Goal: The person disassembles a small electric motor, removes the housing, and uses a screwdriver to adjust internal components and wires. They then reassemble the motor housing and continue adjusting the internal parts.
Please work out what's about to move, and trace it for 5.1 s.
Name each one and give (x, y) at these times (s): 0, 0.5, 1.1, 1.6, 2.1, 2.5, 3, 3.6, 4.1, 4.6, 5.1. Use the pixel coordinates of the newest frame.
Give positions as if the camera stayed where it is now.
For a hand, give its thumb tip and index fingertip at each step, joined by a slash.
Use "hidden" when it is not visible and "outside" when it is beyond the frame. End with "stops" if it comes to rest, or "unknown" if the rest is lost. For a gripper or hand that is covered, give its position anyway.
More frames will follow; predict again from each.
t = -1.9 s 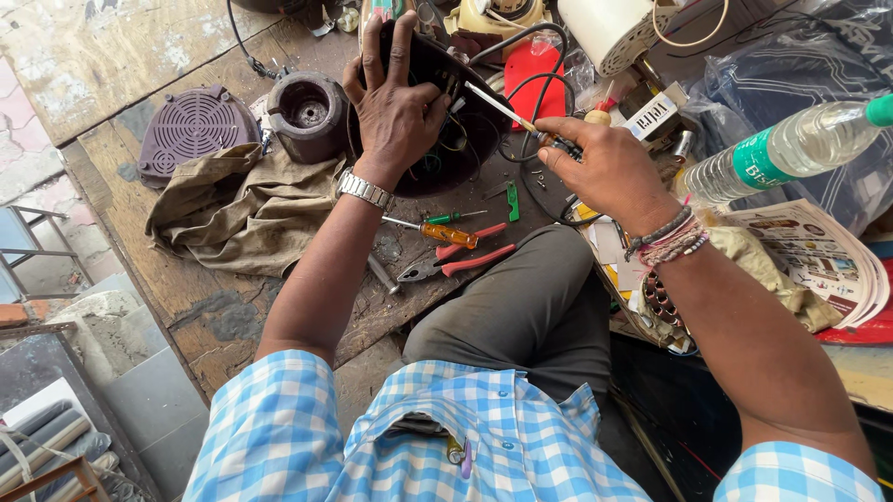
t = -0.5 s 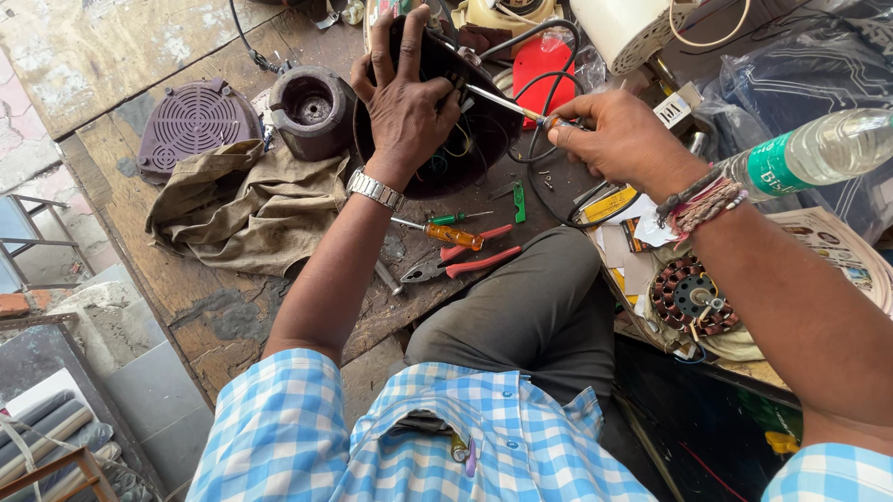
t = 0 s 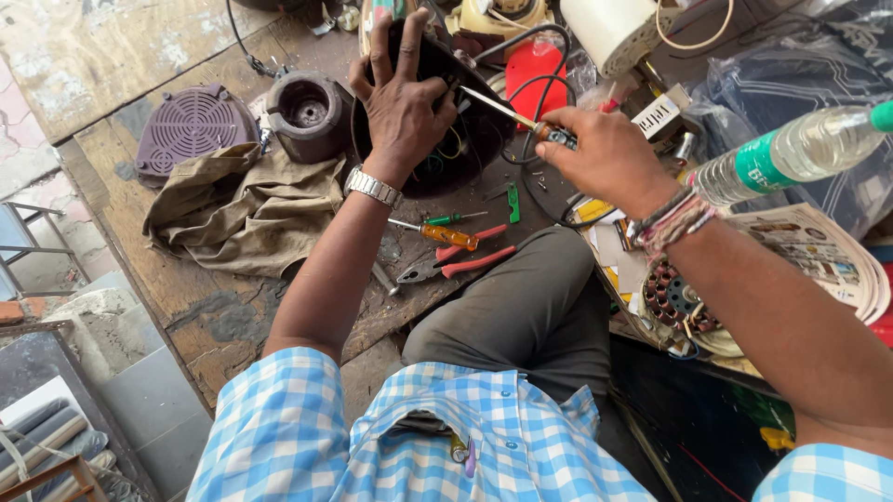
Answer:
purple motor housing: (444, 112) (446, 111) (442, 112) (444, 112) (444, 113) (444, 113) (440, 111) (435, 115) (447, 132) (443, 161) (442, 131)
black-handled screwdriver: (530, 124) (531, 124) (515, 131) (517, 133) (521, 127) (512, 114) (511, 115) (560, 140) (513, 103) stops
metal electric motor with wires: hidden hidden hidden hidden hidden hidden hidden (418, 150) (439, 149) (440, 180) (424, 141)
left hand: (447, 101)/(439, 106) (449, 104)/(441, 105) (449, 107)/(441, 109) (445, 105)/(439, 110) (445, 105)/(440, 109) (445, 107)/(437, 112) (430, 117)/(421, 117) (385, 90)/(401, 40) (399, 108)/(409, 66) (360, 110)/(352, 97) (365, 87)/(358, 61)
right hand: (538, 146)/(545, 117) (551, 139)/(548, 130) (537, 154)/(537, 128) (553, 148)/(534, 139) (549, 133)/(530, 131) (542, 144)/(531, 112) (541, 129)/(513, 118) (560, 177)/(575, 148) (499, 163)/(521, 132) (487, 184)/(490, 162) (482, 175)/(491, 150)

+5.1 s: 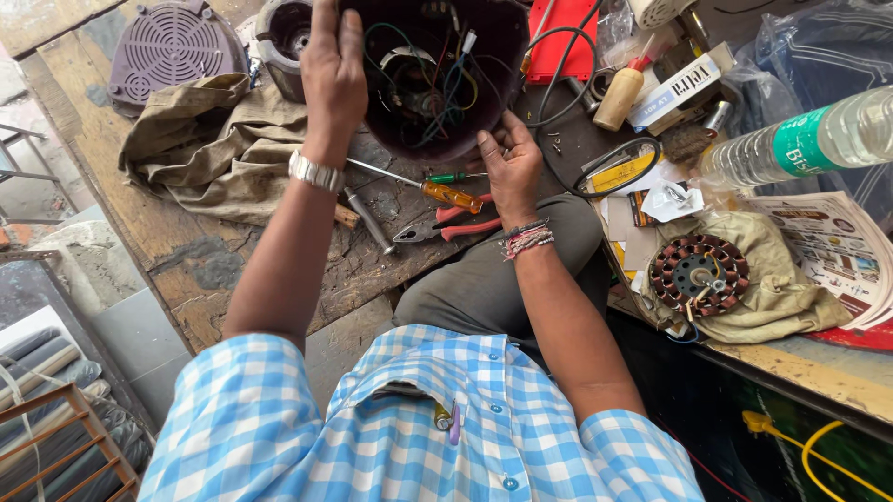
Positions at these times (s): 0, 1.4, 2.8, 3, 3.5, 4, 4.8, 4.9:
purple motor housing: (440, 77) (430, 71) (442, 64) (444, 65) (442, 53) (443, 59) stops
left hand: (352, 16)/outside (380, 77)/(391, 42) (402, 61)/(409, 23) (413, 102)/(420, 23) (405, 109)/(397, 30) (396, 70)/(402, 30) (383, 43)/(391, 33) (384, 43)/(393, 32)
right hand: (482, 131)/(494, 102) (477, 128)/(498, 95) (485, 122)/(502, 94) (485, 122)/(507, 94) (425, 122)/(452, 71) (463, 126)/(461, 108) (467, 138)/(464, 126) (467, 137)/(464, 126)

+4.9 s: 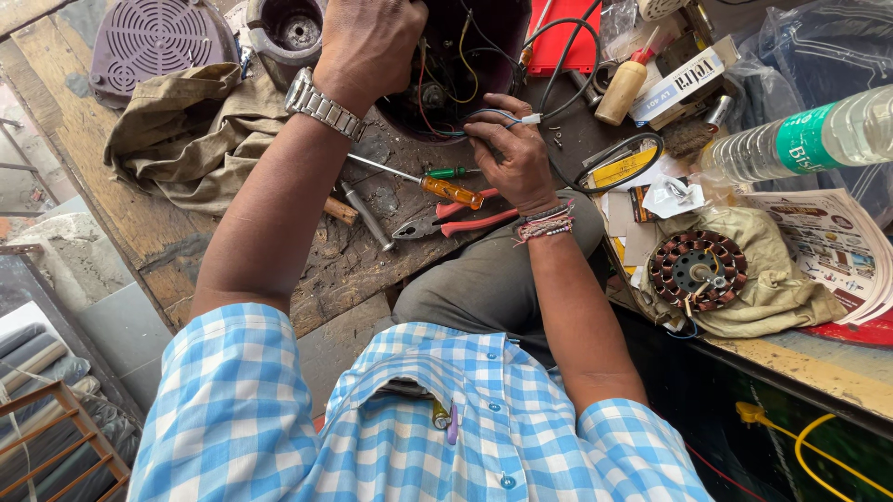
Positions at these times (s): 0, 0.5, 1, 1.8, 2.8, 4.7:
purple motor housing: (453, 59) (454, 58) (449, 60) (448, 60) (439, 65) (435, 69)
left hand: (386, 41)/(395, 30) (389, 40)/(397, 30) (386, 43)/(396, 27) (388, 44)/(398, 23) (377, 31)/(395, 10) outside
right hand: (470, 139)/(467, 128) (487, 130)/(483, 118) (508, 115)/(524, 90) (551, 94)/(557, 79) (533, 78)/(526, 80) (483, 122)/(479, 101)

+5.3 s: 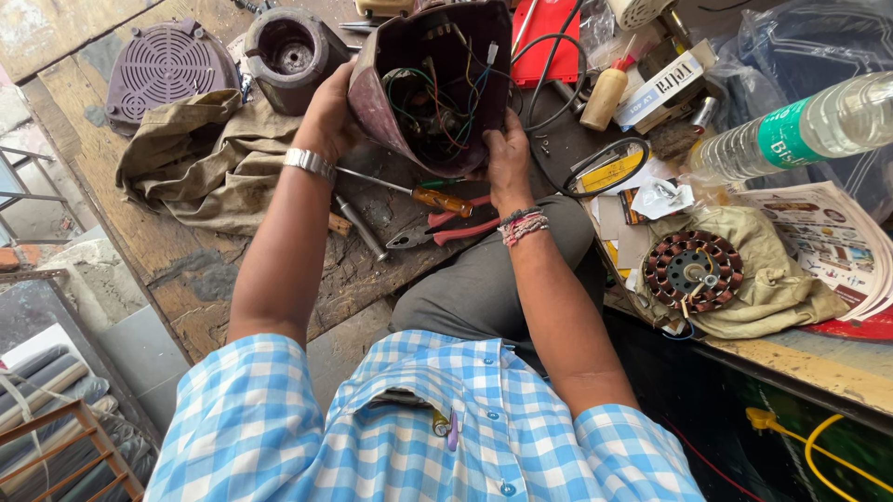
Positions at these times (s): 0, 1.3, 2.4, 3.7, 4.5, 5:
purple motor housing: (430, 88) (422, 115) stops
metal electric motor with wires: (430, 114) (432, 138) (436, 136) (440, 149) (442, 140) hidden
left hand: (352, 55)/(378, 78) (361, 94)/(379, 88) (365, 89)/(382, 84) (374, 95)/(389, 83) (366, 89)/(378, 81) unknown
right hand: (489, 130)/(491, 101) (480, 130)/(484, 101) (484, 123)/(492, 94) (485, 122)/(493, 95) (486, 121)/(498, 89) (504, 116)/(501, 102)

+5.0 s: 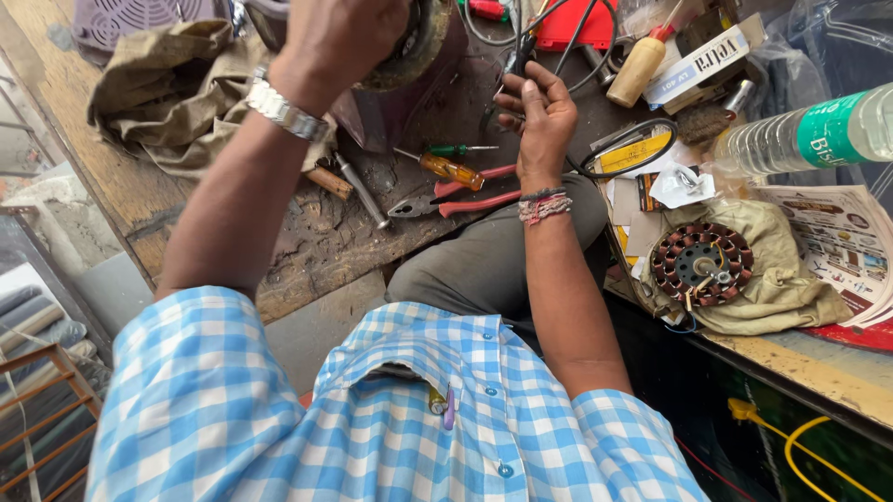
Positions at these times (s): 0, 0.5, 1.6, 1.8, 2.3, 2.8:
orange-handled screwdriver: (427, 162) (427, 162) (515, 152) (495, 144) (486, 131) (481, 139)
metal electric motor with wires: hidden hidden (418, 37) (419, 33) (425, 16) (411, 29)
right hand: (530, 85)/(529, 70) (516, 98)/(515, 84) (536, 183)/(551, 145) (511, 172)/(523, 133) (493, 157)/(503, 124) (490, 167)/(505, 131)

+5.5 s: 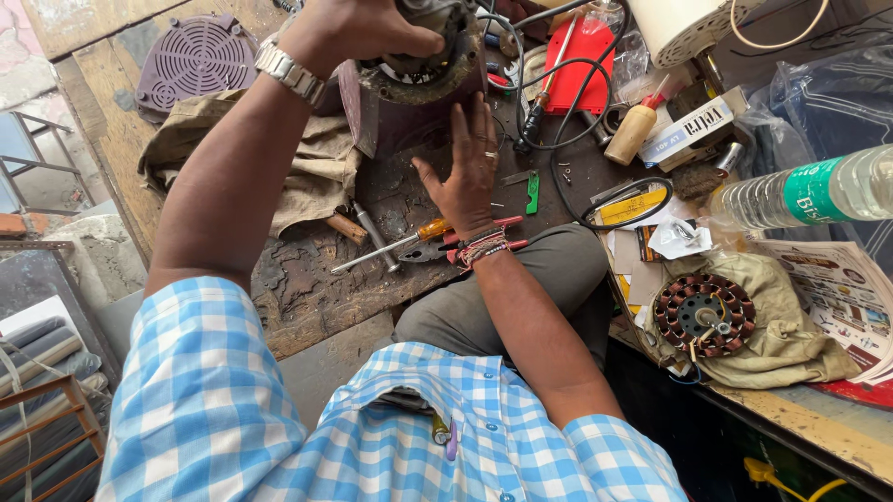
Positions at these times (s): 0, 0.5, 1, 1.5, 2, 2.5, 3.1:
purple motor housing: (416, 86) (414, 102) (422, 116) (410, 97) (414, 93) (418, 98) (421, 97)
metal electric motor with wires: (423, 31) (406, 64) (411, 102) (420, 147) (434, 148) (442, 147) (433, 172)
left hand: (434, 44)/(410, 8) (413, 87)/(398, 31) (423, 130)/(407, 66) (423, 186)/(390, 63) (412, 190)/(412, 67) (410, 185)/(410, 62) (412, 194)/(420, 75)
right hand: (415, 160)/(461, 105) (439, 144)/(507, 97) (447, 157)/(477, 94) (433, 170)/(414, 88) (436, 168)/(431, 104) (451, 167)/(439, 106) (443, 188)/(427, 138)

